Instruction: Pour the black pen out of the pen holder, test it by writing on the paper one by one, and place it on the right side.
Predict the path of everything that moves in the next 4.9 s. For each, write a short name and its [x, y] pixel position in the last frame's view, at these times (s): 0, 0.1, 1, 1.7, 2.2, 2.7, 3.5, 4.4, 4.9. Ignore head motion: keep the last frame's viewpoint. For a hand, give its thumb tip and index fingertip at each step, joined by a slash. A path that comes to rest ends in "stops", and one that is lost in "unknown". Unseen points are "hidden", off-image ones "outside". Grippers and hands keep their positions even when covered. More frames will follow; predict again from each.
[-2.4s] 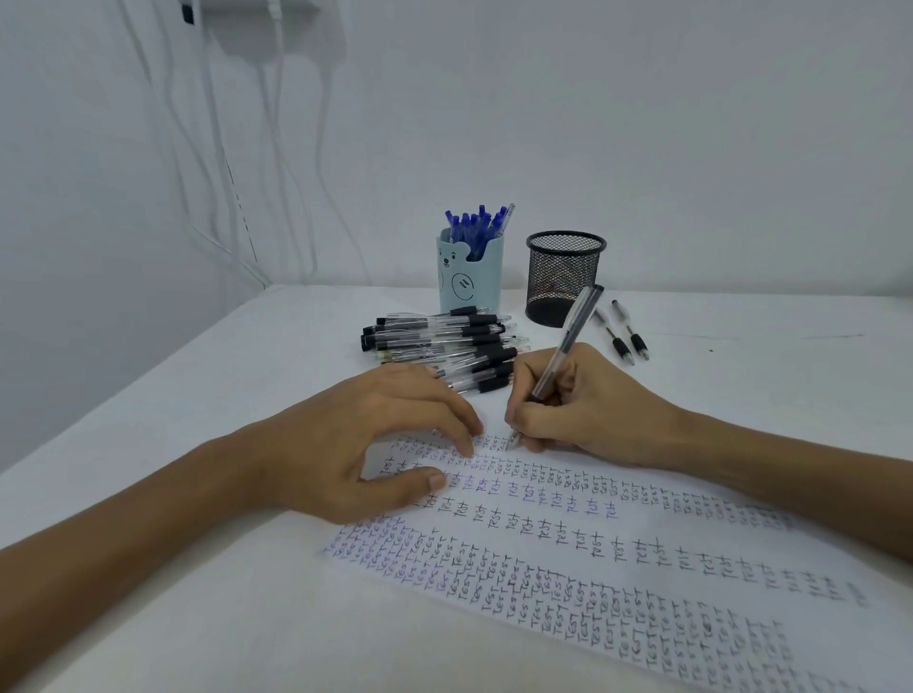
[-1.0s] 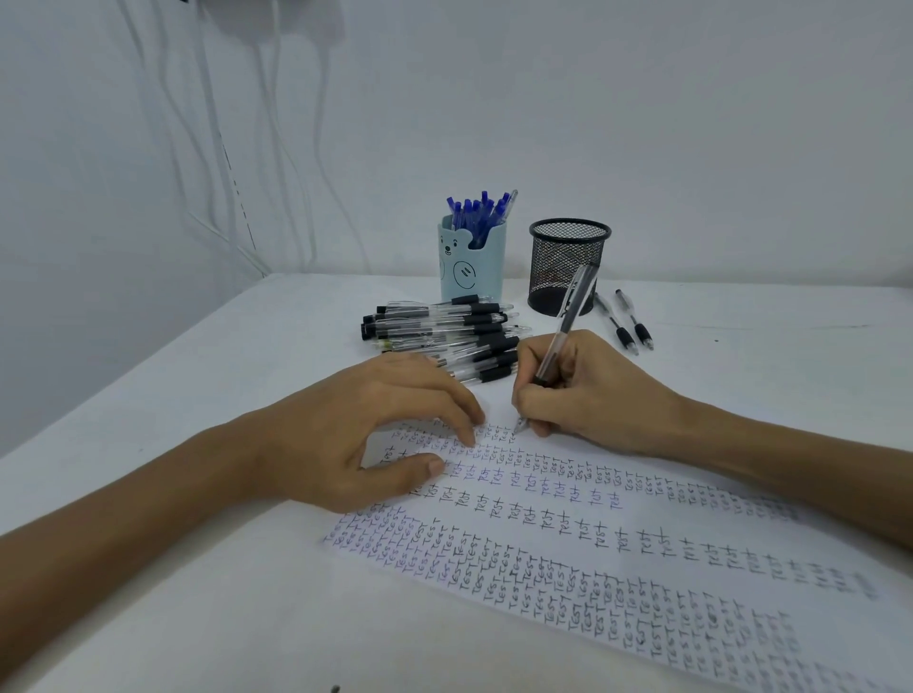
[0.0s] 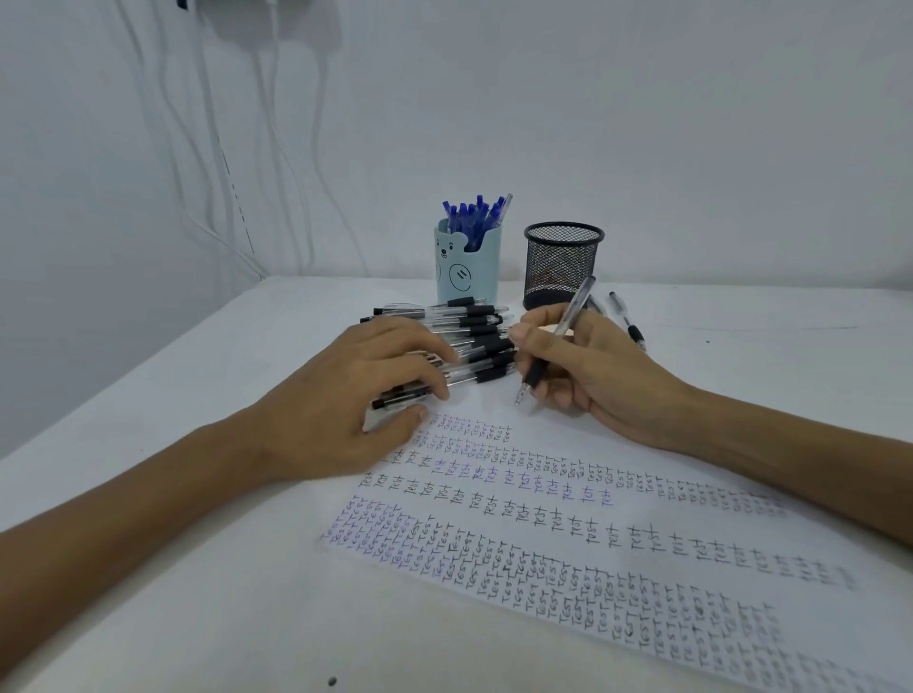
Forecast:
clear pen with black grip: [556, 339] [554, 344] [618, 327] hidden hidden hidden hidden [618, 333] [618, 333]
clear pen with black grip: hidden hidden hidden hidden [465, 351] [492, 345] [546, 304] [556, 359] [554, 361]
white paper sheet with handwriting: [596, 524] [596, 524] [596, 524] [596, 524] [596, 524] [596, 524] [591, 530] [574, 534] [574, 536]
left hand: [425, 403]/[442, 396] [425, 406]/[441, 401] [425, 413]/[440, 412] [422, 411]/[442, 410] [422, 411]/[442, 412] [421, 404]/[440, 406] [448, 450]/[472, 432] [448, 486]/[462, 444] [450, 472]/[463, 439]
right hand: [515, 325]/[516, 335] [526, 312]/[519, 334] [591, 304]/[628, 309] [499, 345]/[483, 331] [509, 341]/[504, 337] [539, 330]/[528, 324] [496, 330]/[558, 333] [506, 414]/[515, 419] [502, 419]/[516, 423]

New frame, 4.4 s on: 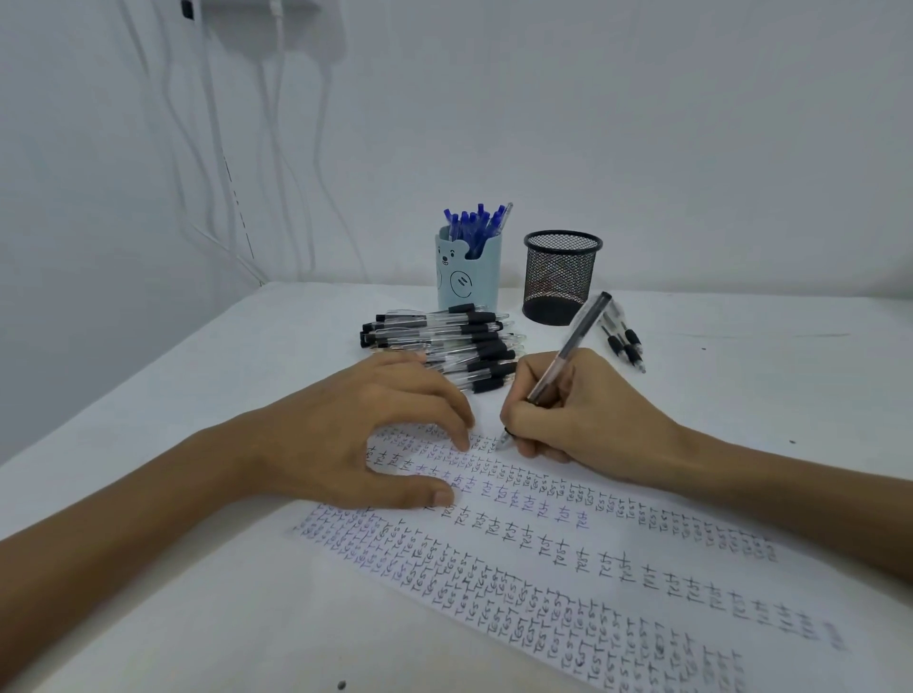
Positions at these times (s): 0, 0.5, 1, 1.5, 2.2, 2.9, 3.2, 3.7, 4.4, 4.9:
clear pen with black grip: [558, 366] [556, 367] [553, 364] [554, 362] [557, 359] [563, 349] [561, 337] [624, 311] hidden hidden
left hand: [452, 491]/[465, 449] [454, 477]/[467, 444] [455, 471]/[467, 442] [453, 466]/[468, 442] [450, 463]/[467, 441] [441, 426]/[455, 425] [424, 409]/[442, 406] [428, 408]/[438, 403] [425, 406]/[436, 378] [422, 407]/[426, 392]
right hand: [509, 419]/[518, 425] [505, 425]/[519, 429] [506, 417]/[520, 424] [509, 414]/[520, 421] [508, 406]/[520, 414] [526, 323]/[524, 346] [567, 287]/[535, 341] [621, 297]/[622, 318] [587, 309]/[600, 311] [494, 355]/[489, 338]

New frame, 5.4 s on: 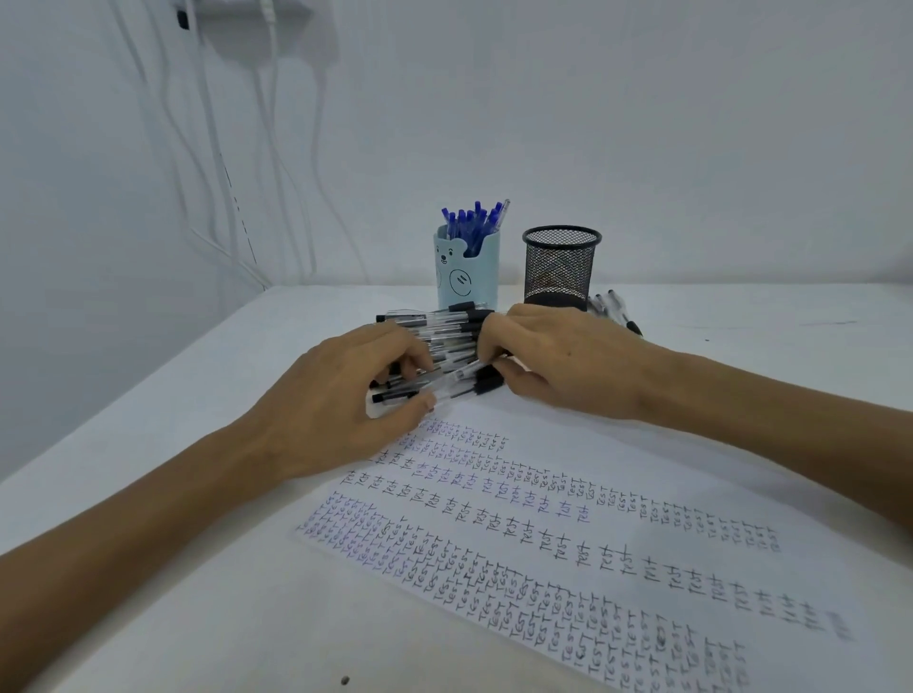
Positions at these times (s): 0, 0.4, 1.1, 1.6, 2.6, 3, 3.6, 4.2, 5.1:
clear pen with black grip: [454, 377] [517, 352] [565, 314] [561, 354] [560, 360] [559, 360] [561, 358] [571, 341] [563, 356]
left hand: [429, 399]/[428, 374] [432, 409]/[437, 400] [456, 450]/[468, 415] [457, 455]/[474, 426] [453, 455]/[478, 442] [452, 456]/[479, 442] [453, 454]/[481, 441] [453, 453]/[478, 440] [434, 419]/[449, 411]
right hand: [502, 355]/[494, 347] [482, 375]/[545, 360] [515, 326]/[521, 350] [511, 409]/[519, 416] [511, 420]/[527, 425] [509, 419]/[526, 424] [513, 415]/[527, 422] [518, 382]/[537, 395] [555, 312]/[529, 357]

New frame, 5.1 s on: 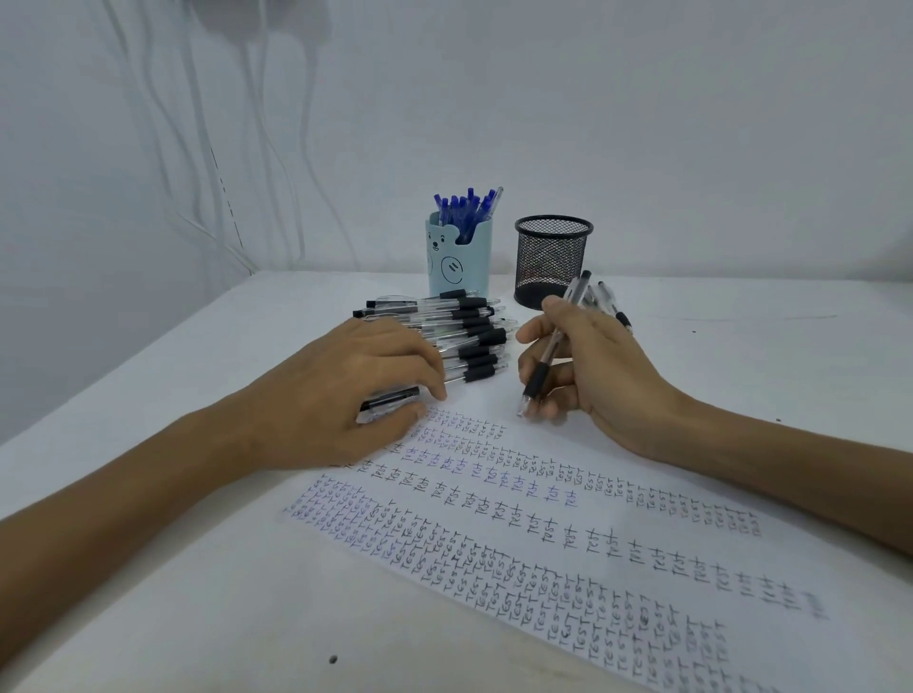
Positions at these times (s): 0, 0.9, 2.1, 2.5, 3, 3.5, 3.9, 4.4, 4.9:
clear pen with black grip: [553, 343] [610, 307] hidden hidden hidden hidden hidden hidden hidden
clear pen with black grip: hidden hidden [460, 369] [495, 347] [526, 289] [563, 335] [561, 350] stops
left hand: [425, 404]/[439, 397] [427, 404]/[439, 405] [417, 382]/[434, 350] [414, 385]/[432, 359] [414, 404]/[442, 390] [452, 461]/[470, 425] [452, 462]/[470, 425] [449, 464]/[481, 434] [448, 465]/[482, 434]
right hand: [547, 299]/[520, 344] [594, 278]/[605, 285] [492, 355]/[488, 345] [472, 379]/[530, 355] [505, 298]/[516, 310] [510, 366]/[517, 381] [514, 403]/[527, 411] stops

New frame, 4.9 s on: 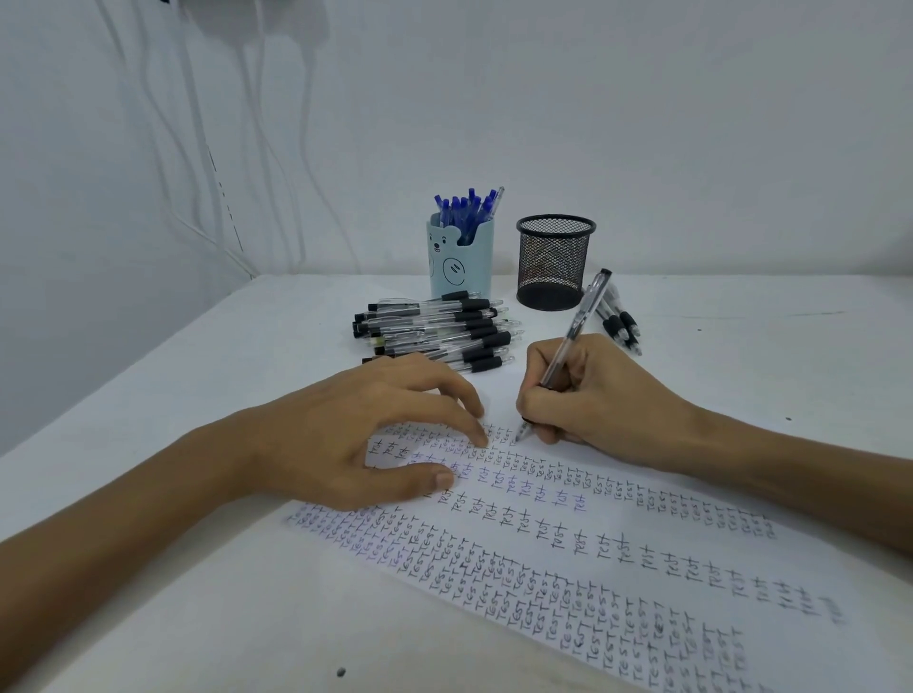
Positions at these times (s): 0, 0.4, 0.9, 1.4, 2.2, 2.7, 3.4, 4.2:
clear pen with black grip: [564, 350] [566, 348] [567, 348] [589, 328] [587, 349] [620, 300] hidden hidden
left hand: [454, 470]/[488, 438] [452, 471]/[486, 440] [452, 470]/[483, 441] [456, 472]/[476, 421] [450, 471]/[485, 437] [447, 462]/[483, 436] [458, 469]/[482, 416] [444, 466]/[481, 435]
right hand: [521, 405]/[536, 414] [520, 401]/[538, 410] [521, 396]/[540, 407] [541, 327]/[540, 363] [579, 309]/[557, 337] [596, 289]/[635, 298] [533, 298]/[535, 301] [507, 303]/[515, 299]

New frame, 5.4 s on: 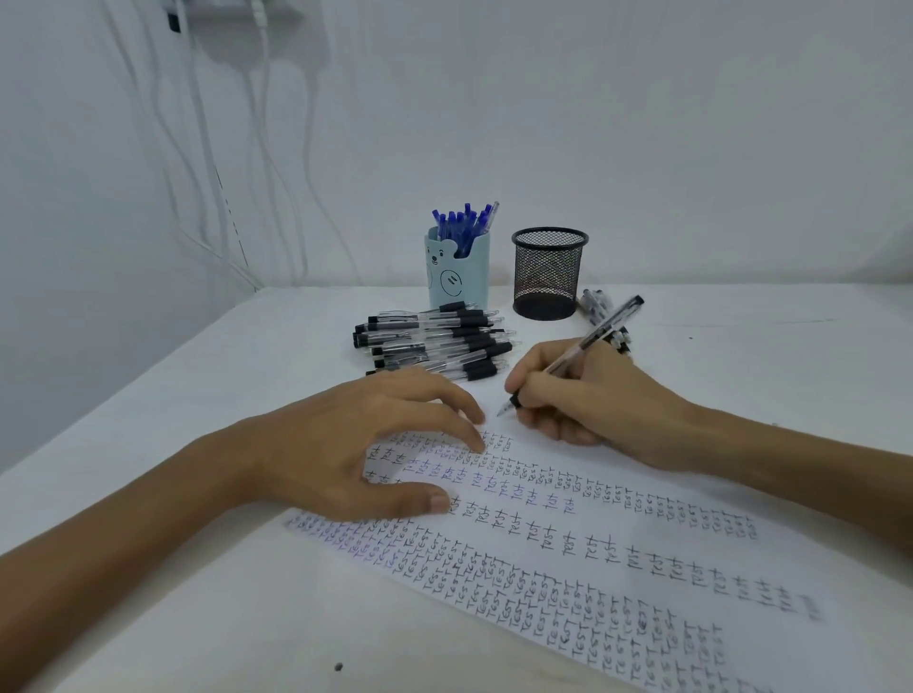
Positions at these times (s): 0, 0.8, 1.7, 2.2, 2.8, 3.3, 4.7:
clear pen with black grip: [572, 353] [561, 357] [560, 358] [560, 356] [561, 354] [564, 352] [620, 318]
right hand: [515, 388]/[511, 399] [519, 414]/[534, 421] [517, 418]/[532, 425] [519, 411]/[538, 421] [520, 409]/[539, 422] [522, 400]/[541, 412] [599, 285]/[571, 316]

